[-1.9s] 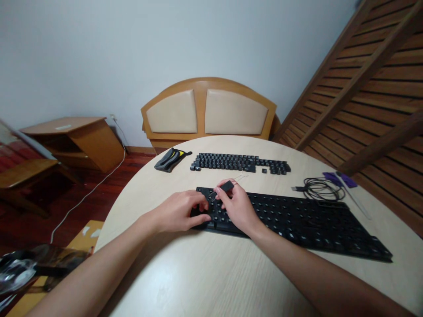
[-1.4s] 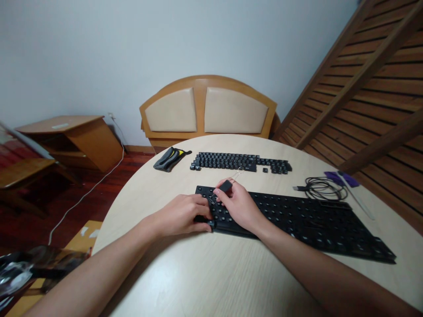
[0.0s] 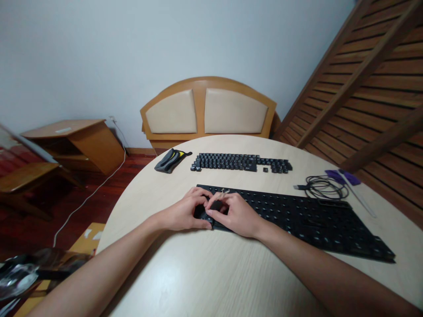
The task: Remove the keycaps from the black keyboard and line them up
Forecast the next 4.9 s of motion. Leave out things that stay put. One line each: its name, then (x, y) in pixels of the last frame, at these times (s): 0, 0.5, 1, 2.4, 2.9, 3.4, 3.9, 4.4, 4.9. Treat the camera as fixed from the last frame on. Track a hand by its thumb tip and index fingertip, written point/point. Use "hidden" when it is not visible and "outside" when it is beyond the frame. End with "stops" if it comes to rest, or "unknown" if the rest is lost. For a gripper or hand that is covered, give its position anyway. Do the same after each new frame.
wire keycap puller with black handle: (216, 205) (219, 199) (223, 193) (232, 184) (232, 185) (231, 185) (231, 185) (237, 181) (235, 178)
small black keycap: (210, 221) (212, 220) (213, 210) (205, 167) stops
left hand: (212, 229)/(214, 214) (214, 227)/(210, 218) (215, 215)/(212, 206) (207, 169)/(208, 166) (204, 172)/(206, 168) (203, 171)/(205, 168) (206, 171)/(207, 166) (227, 228)/(225, 221) (217, 225)/(216, 219)
right hand: (208, 211)/(205, 211) (207, 206)/(208, 207) (212, 197)/(212, 196) (222, 186)/(225, 184) (222, 187)/(225, 185) (222, 187)/(225, 185) (221, 186)/(224, 185) (227, 179)/(228, 181) (224, 175)/(225, 184)

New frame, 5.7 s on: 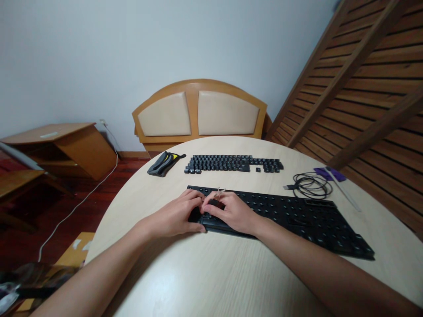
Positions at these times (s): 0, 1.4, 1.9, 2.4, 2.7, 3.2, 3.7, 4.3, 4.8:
wire keycap puller with black handle: (214, 203) (199, 202) (197, 203) (194, 199) (192, 194) (196, 201) (191, 196) (194, 204) (203, 219)
long black spacebar keycap: (221, 226) (221, 226) (217, 223) (216, 221) (219, 214) (229, 205) (238, 198) (238, 198) (231, 201)
left hand: (207, 231)/(209, 213) (207, 202)/(204, 208) (206, 199)/(196, 218) (206, 192)/(193, 213) (205, 189)/(194, 211) (207, 199)/(201, 216) (203, 194)/(198, 210) (206, 206)/(200, 218) (215, 225)/(207, 228)
right hand: (203, 206)/(201, 212) (214, 233)/(207, 211) (213, 230)/(209, 218) (215, 225)/(210, 210) (218, 216)/(213, 209) (224, 202)/(221, 202) (234, 187)/(226, 193) (234, 187)/(227, 192) (227, 197)/(220, 197)

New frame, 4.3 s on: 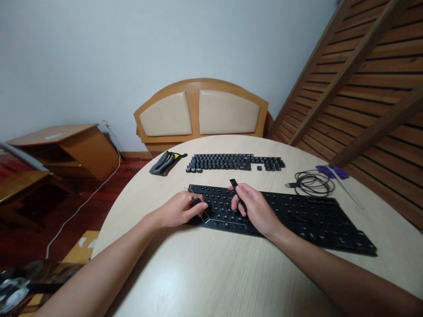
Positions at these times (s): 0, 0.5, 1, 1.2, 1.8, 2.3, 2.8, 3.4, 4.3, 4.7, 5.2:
wire keycap puller with black handle: (196, 203) (205, 216) (200, 199) (202, 200) (208, 204) (213, 207) (226, 181) (233, 176) (237, 178) (241, 179) (241, 179)
long black spacebar keycap: (239, 195) (232, 198) (226, 203) (227, 204) (229, 208) (229, 206) (220, 201) (221, 197) (218, 170) stops
left hand: (208, 204)/(202, 216) (217, 223)/(209, 225) (211, 201)/(214, 210) (213, 200)/(215, 210) (214, 195)/(222, 209) (215, 197)/(221, 210) (215, 208)/(215, 202) (206, 197)/(209, 193) (209, 169)/(212, 166) (207, 171)/(207, 168) (207, 173)/(207, 170)
right hand: (235, 185)/(228, 190) (228, 195)/(222, 195) (222, 206)/(218, 199) (222, 206)/(220, 200) (222, 212)/(222, 208) (224, 209)/(224, 205) (232, 191)/(234, 195) (236, 187)/(235, 187) (243, 188)/(238, 181) (245, 187)/(236, 184) (242, 182)/(236, 186)

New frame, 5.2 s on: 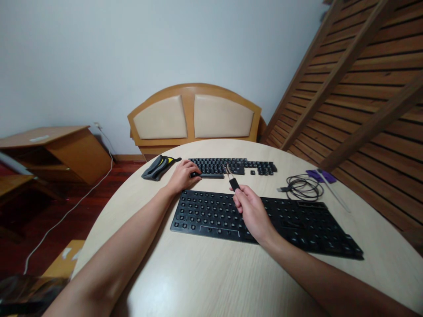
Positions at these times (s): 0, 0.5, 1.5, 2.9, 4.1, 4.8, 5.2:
black keyboard: (260, 219) (260, 219) (260, 219) (238, 220) (240, 228) stops
wire keycap puller with black handle: (234, 184) (234, 184) (235, 184) (208, 207) (209, 218) stops
coiled black USB cable: (305, 188) (305, 188) (305, 188) (305, 188) (305, 188) (307, 206) (308, 207)
left hand: (201, 178)/(201, 175) (200, 177)/(201, 175) (199, 178)/(199, 174) (216, 205)/(220, 202) (218, 220)/(219, 226) stops
right hand: (235, 188)/(229, 191) (235, 188)/(230, 192) (235, 187)/(231, 191) (215, 211)/(218, 217) (227, 259)/(223, 212) (282, 200)/(292, 203) (254, 211)/(262, 212)

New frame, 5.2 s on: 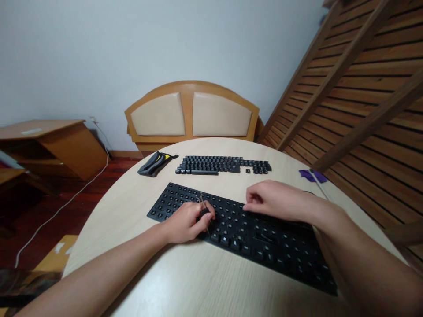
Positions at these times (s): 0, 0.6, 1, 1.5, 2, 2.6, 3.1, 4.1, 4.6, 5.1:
wire keycap puller with black handle: (204, 213) (207, 215) (203, 213) (202, 210) (197, 201) (200, 199) (200, 199) (202, 207) (208, 219) (212, 222)
small black keycap: (214, 238) (214, 238) (214, 238) (214, 238) (216, 224) (226, 181) (222, 173) stops
left hand: (213, 215)/(213, 221) (216, 223)/(214, 224) (210, 216)/(202, 224) (211, 213)/(198, 229) (207, 199)/(197, 221) (208, 199)/(209, 212) (208, 199)/(207, 214) (211, 207)/(217, 209) (217, 219)/(222, 222) (221, 223)/(223, 229)
right hand: (247, 207)/(254, 208) (211, 244)/(216, 231) (212, 242)/(217, 236) (213, 240)/(219, 236) (214, 228)/(221, 223) (228, 184)/(229, 182) (225, 175)/(225, 173) (228, 227)/(228, 215) (228, 249)/(226, 237) (226, 247)/(225, 236)

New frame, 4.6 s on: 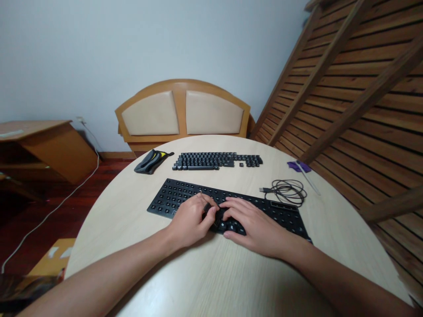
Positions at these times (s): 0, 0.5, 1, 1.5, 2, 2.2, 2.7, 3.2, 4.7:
wire keycap puller with black handle: (207, 209) (210, 211) (211, 207) (211, 204) (210, 204) (210, 203) (205, 199) (208, 201) (209, 203)
small black keycap: (223, 226) (223, 226) (223, 226) (223, 226) (223, 226) (223, 226) (224, 217) (232, 188) (223, 167)
left hand: (215, 208)/(220, 211) (219, 211)/(221, 216) (218, 206)/(219, 218) (216, 203)/(219, 218) (216, 201)/(216, 219) (216, 201)/(213, 219) (213, 197)/(212, 216) (217, 201)/(217, 216) (217, 202)/(217, 218)
right hand: (226, 234)/(224, 224) (224, 232)/(223, 223) (224, 230)/(222, 224) (225, 230)/(221, 225) (224, 231)/(223, 226) (225, 230)/(223, 226) (225, 221)/(224, 217) (234, 190)/(233, 187) (226, 169)/(224, 164)

